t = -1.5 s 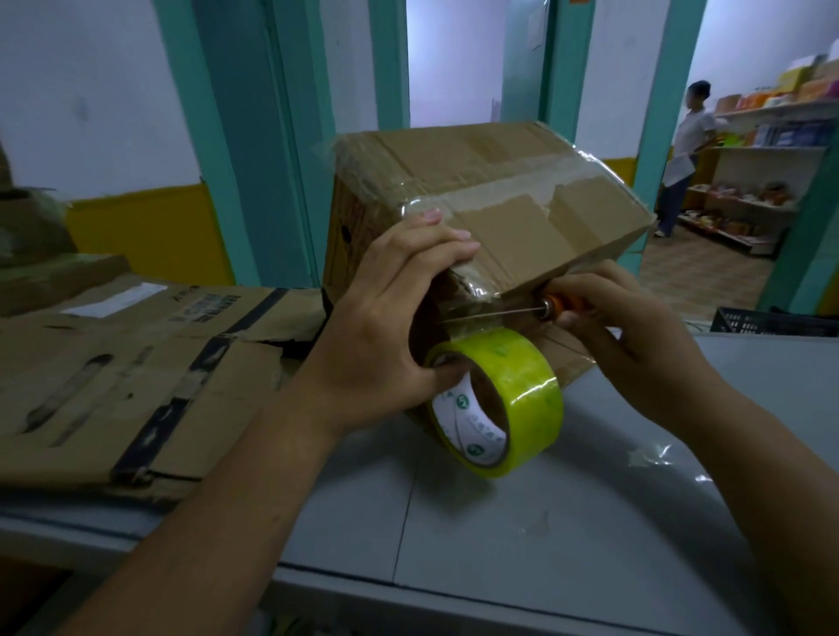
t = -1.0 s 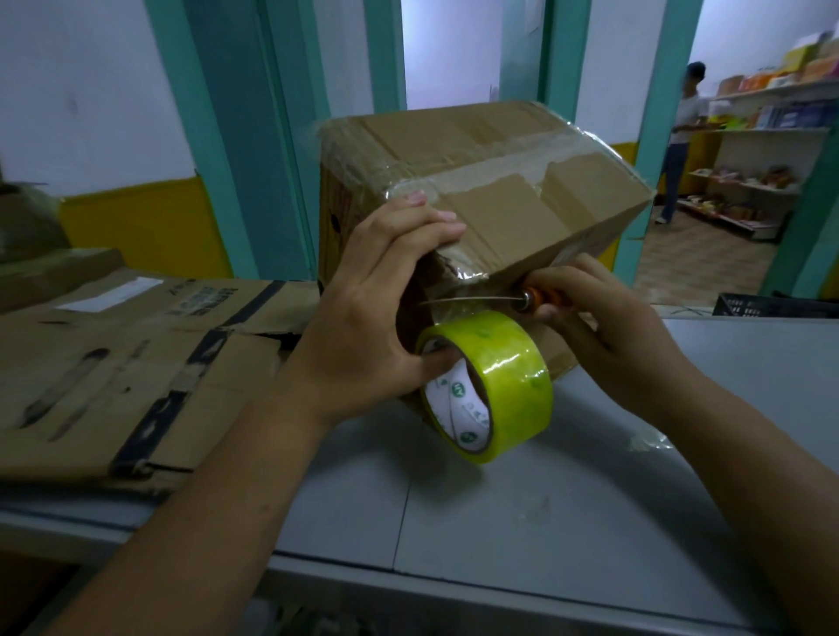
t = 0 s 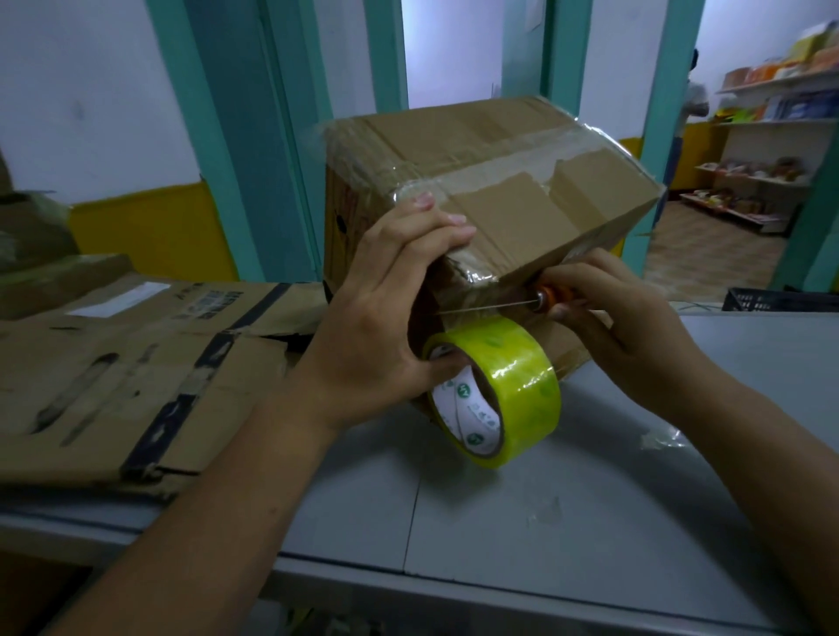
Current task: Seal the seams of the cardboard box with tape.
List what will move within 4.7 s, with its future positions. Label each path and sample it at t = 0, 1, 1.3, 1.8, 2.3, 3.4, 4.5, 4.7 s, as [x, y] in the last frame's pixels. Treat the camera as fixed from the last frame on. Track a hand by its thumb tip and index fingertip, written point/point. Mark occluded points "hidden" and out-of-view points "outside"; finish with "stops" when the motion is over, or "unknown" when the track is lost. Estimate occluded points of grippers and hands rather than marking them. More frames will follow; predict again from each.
yellow-green tape roll: [492, 389] [462, 402] [461, 406] [460, 404] [461, 404] [456, 415] [462, 420] [455, 415]
curved knife with orange handle: [537, 300] [607, 296] [674, 428] [691, 457] stops
left hand: [483, 334]/[450, 232] [466, 331]/[433, 225] [465, 333]/[434, 222] [464, 329]/[430, 220] [455, 332]/[433, 214] [471, 342]/[424, 217] [480, 347]/[420, 216] [474, 341]/[406, 202]
right hand: [556, 304]/[540, 282] [626, 311]/[600, 288] [711, 462]/[674, 407] [466, 275]/[467, 202] [470, 288]/[473, 236] [430, 298]/[437, 279] [430, 259]/[450, 235] [457, 256]/[453, 241]

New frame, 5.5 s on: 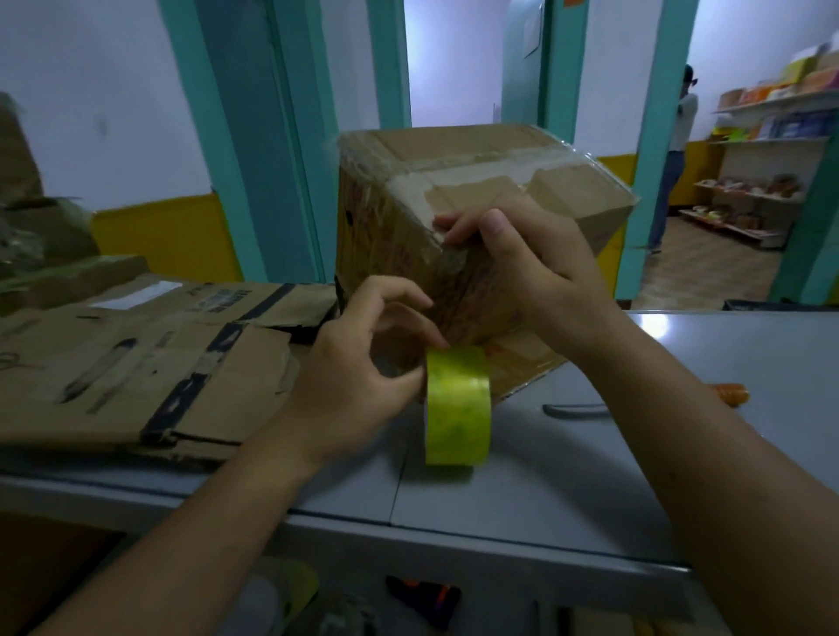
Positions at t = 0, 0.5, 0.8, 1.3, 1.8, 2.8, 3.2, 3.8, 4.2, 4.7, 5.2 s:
cardboard box with red print: [475, 243] [505, 243] [470, 206] [431, 196] [438, 196] [432, 185] [465, 186] [508, 216] [551, 81] [503, 81] [522, 129]
yellow-green tape roll: [456, 405] [492, 453] [489, 436] stops
left hand: [446, 369]/[424, 306] [525, 398]/[557, 379] [372, 196]/[375, 189] [328, 152]/[333, 128] [335, 147]/[344, 145] [351, 146]/[352, 141] [383, 144]/[368, 144] [404, 159]/[377, 144] [384, 157]/[353, 86] [319, 187]/[343, 196] [414, 288]/[404, 232]
right hand: [493, 211]/[456, 235] [533, 192]/[466, 234] [511, 213]/[464, 235] [499, 216]/[453, 235] [496, 206]/[451, 230] [488, 223]/[448, 239] [463, 249]/[434, 253] [622, 155]/[664, 147] [703, 154]/[737, 137] [691, 152]/[646, 176] [611, 186]/[626, 174]

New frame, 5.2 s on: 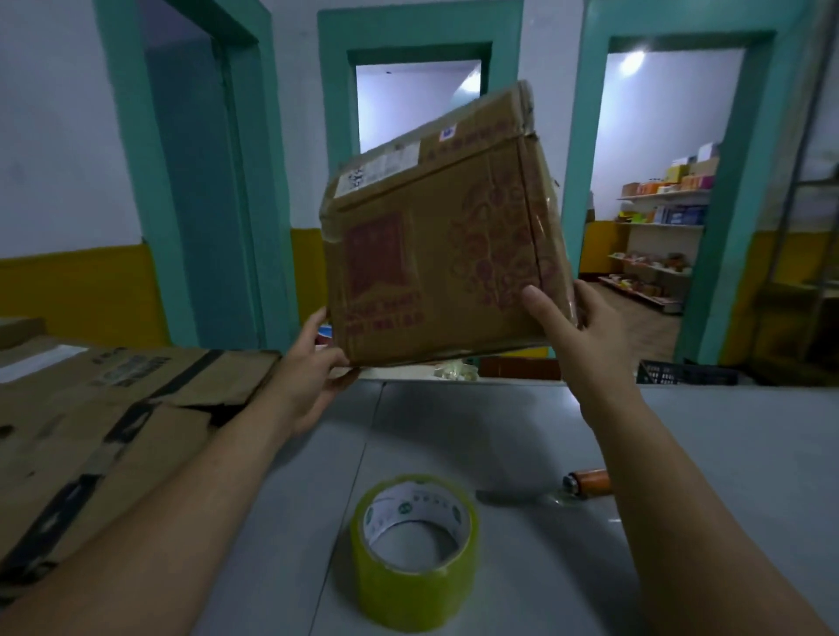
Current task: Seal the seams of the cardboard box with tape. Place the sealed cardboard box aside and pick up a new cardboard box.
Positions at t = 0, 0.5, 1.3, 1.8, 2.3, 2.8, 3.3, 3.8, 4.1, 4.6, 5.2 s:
cardboard box with red print: [446, 243] [679, 185] outside outside outside stops
cardboard box with black stripe: [98, 433] [98, 433] [98, 433] [98, 433] [98, 433] [98, 433] [28, 445] [15, 382] [57, 390] [78, 336] [393, 254]
left hand: [350, 364]/[342, 307] [568, 271]/[558, 219] outside outside [519, 346]/[503, 279] outside outside outside outside outside/[9, 326] [270, 234]/[269, 225]
right hand: [527, 286]/[541, 272] outside outside outside [570, 369]/[611, 275] [36, 478]/[122, 394] [98, 443]/[191, 396] [138, 350]/[153, 360] [163, 378]/[186, 386] [284, 341]/[297, 385] [537, 252]/[546, 272]

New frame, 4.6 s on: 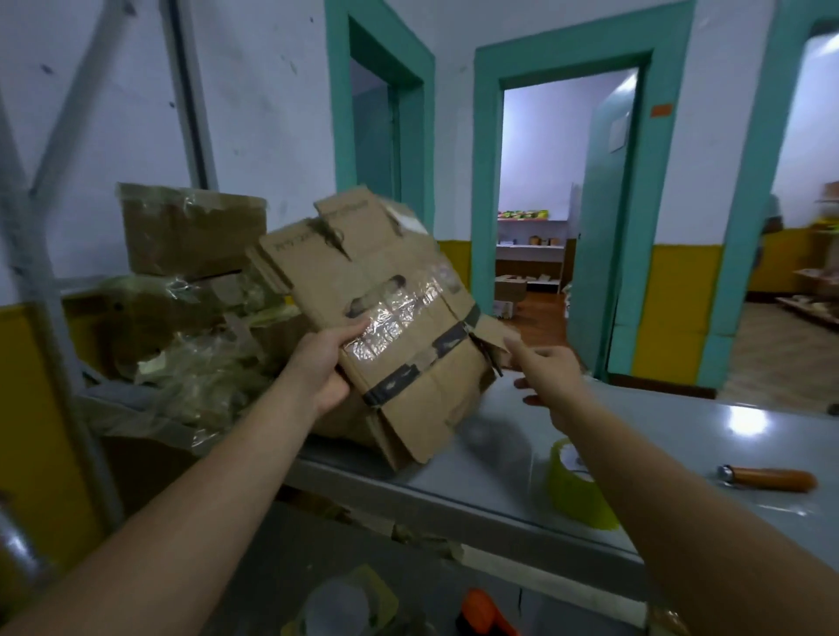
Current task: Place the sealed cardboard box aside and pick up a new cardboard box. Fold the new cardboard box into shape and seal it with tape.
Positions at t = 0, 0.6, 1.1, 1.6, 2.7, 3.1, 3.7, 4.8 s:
cardboard box with black stripe: [380, 321] [574, 276] [600, 298] [618, 300] [588, 361] [607, 370] [578, 368] [600, 365]
left hand: [373, 323]/[376, 314] [501, 266]/[490, 257] [515, 280]/[507, 272] [555, 319]/[495, 280] [530, 334]/[543, 356] [535, 314]/[531, 285] [545, 340]/[531, 304] [522, 326]/[552, 316]
right hand: [508, 335]/[508, 365] [709, 285]/[713, 299] [710, 330]/[747, 321] [763, 336]/[758, 333] [629, 364]/[643, 320] [698, 353]/[710, 311] [645, 377]/[656, 318] [673, 349]/[655, 333]

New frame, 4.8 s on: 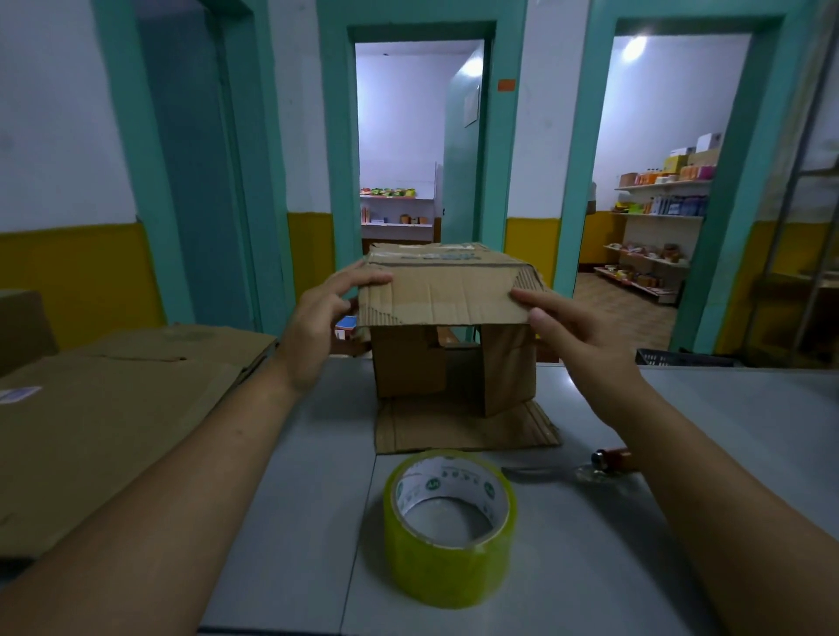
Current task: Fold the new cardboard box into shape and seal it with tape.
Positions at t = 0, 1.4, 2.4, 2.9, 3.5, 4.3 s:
cardboard box with black stripe: [452, 341] [474, 334] [462, 320] [467, 330] [470, 338] [470, 338]
left hand: [347, 296]/[389, 278] [415, 334]/[420, 270] [435, 379]/[392, 305] [445, 382]/[396, 291] [438, 377]/[397, 344] [446, 550]/[458, 527]
right hand: [536, 310]/[514, 290] [488, 356]/[477, 351] [519, 316]/[552, 264] [509, 336]/[542, 280] [515, 365]/[568, 300] [526, 533]/[520, 495]

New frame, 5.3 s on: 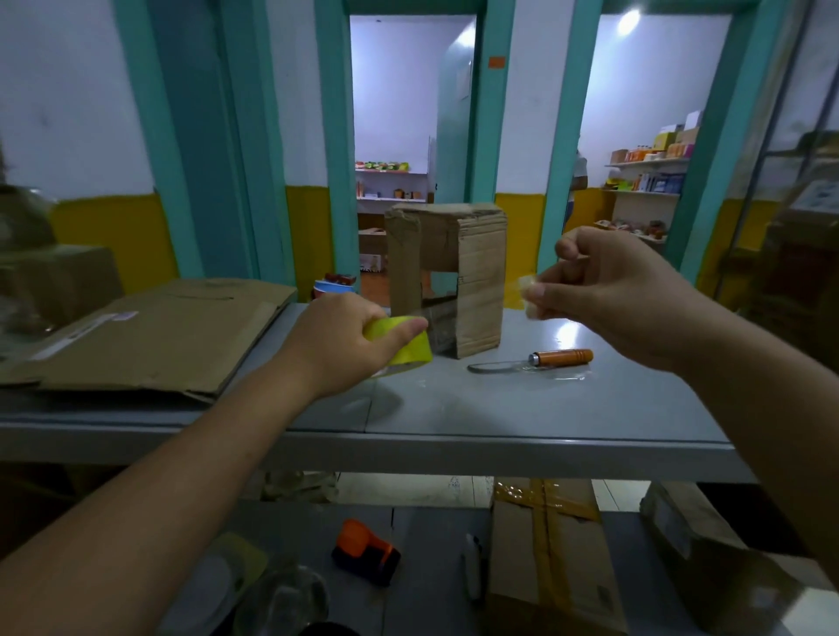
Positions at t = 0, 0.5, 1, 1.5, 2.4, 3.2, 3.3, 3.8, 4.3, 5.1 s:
yellow-green tape roll: [400, 342] [409, 358] [424, 332] [474, 339] [454, 338] [450, 350] [448, 349] [454, 355] [445, 348] [396, 303]
cardboard box with black stripe: [446, 278] [446, 278] [446, 278] [446, 273] [451, 272] [450, 275] [450, 276] [448, 275] [448, 277] [344, 268]
left hand: [421, 319]/[369, 356] [423, 331]/[403, 364] [442, 289]/[428, 342] [428, 273]/[390, 186] [461, 247]/[437, 205] [458, 248]/[429, 206] [458, 247]/[427, 207] [440, 268]/[440, 196] [505, 242]/[528, 206] [313, 249]/[297, 227]
right hand: [535, 290]/[553, 274] [542, 257]/[560, 226] [483, 132]/[485, 92] [475, 151]/[463, 120] [441, 167]/[428, 157] [447, 203]/[437, 190] [444, 207]/[436, 192] [452, 197]/[474, 188] [441, 314]/[462, 343] [374, 312]/[386, 296]

